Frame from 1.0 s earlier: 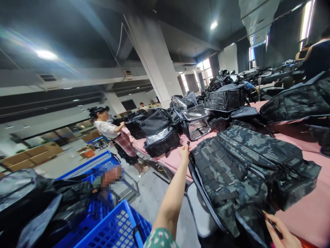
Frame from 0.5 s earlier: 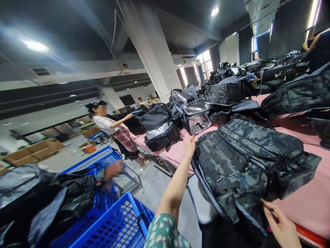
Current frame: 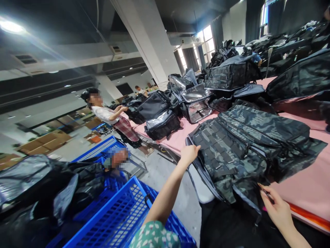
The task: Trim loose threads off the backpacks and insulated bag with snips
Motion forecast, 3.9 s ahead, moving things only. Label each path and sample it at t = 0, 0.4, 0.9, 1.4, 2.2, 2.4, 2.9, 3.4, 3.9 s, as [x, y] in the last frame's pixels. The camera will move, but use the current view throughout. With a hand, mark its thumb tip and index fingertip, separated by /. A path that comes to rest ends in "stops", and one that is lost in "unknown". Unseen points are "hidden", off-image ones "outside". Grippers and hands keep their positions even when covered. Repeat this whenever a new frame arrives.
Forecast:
camouflage backpack with webbing front: [247, 153] [247, 150] [246, 150] [232, 156] [236, 164] [234, 162] [239, 165] [242, 163] [243, 162]
small black thread snips: [267, 194] [267, 193] [268, 194] [282, 197] [318, 205] [307, 204] [305, 199] [308, 201] [301, 204]
left hand: [200, 146]/[197, 153] [202, 154]/[198, 161] [197, 154]/[199, 157] [210, 171]/[203, 166] [199, 167]/[190, 158] [252, 189]/[259, 185] [277, 185]/[277, 180] [275, 184]/[276, 184] [274, 183]/[276, 183]

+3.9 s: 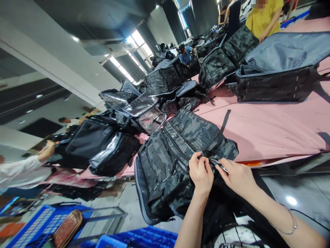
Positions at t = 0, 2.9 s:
camouflage backpack with webbing front: [180, 157] [161, 175]
small black thread snips: [221, 165] [182, 212]
left hand: [205, 160]/[206, 160] [139, 207]/[144, 199]
right hand: [218, 165]/[221, 166] [175, 203]/[177, 180]

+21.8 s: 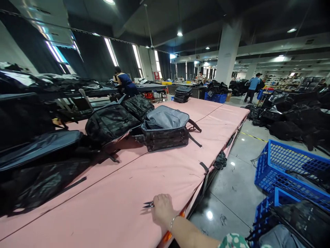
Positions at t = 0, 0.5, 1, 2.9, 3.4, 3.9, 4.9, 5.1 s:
small black thread snips: [150, 205] [152, 205] hidden hidden hidden hidden outside outside
camouflage insulated backpack with open gray-lined flap: [165, 130] [165, 130] [166, 128] [164, 209] [103, 244] outside outside outside
right hand: [153, 209]/[154, 204] [154, 205]/[155, 205] [168, 130]/[169, 130] unknown

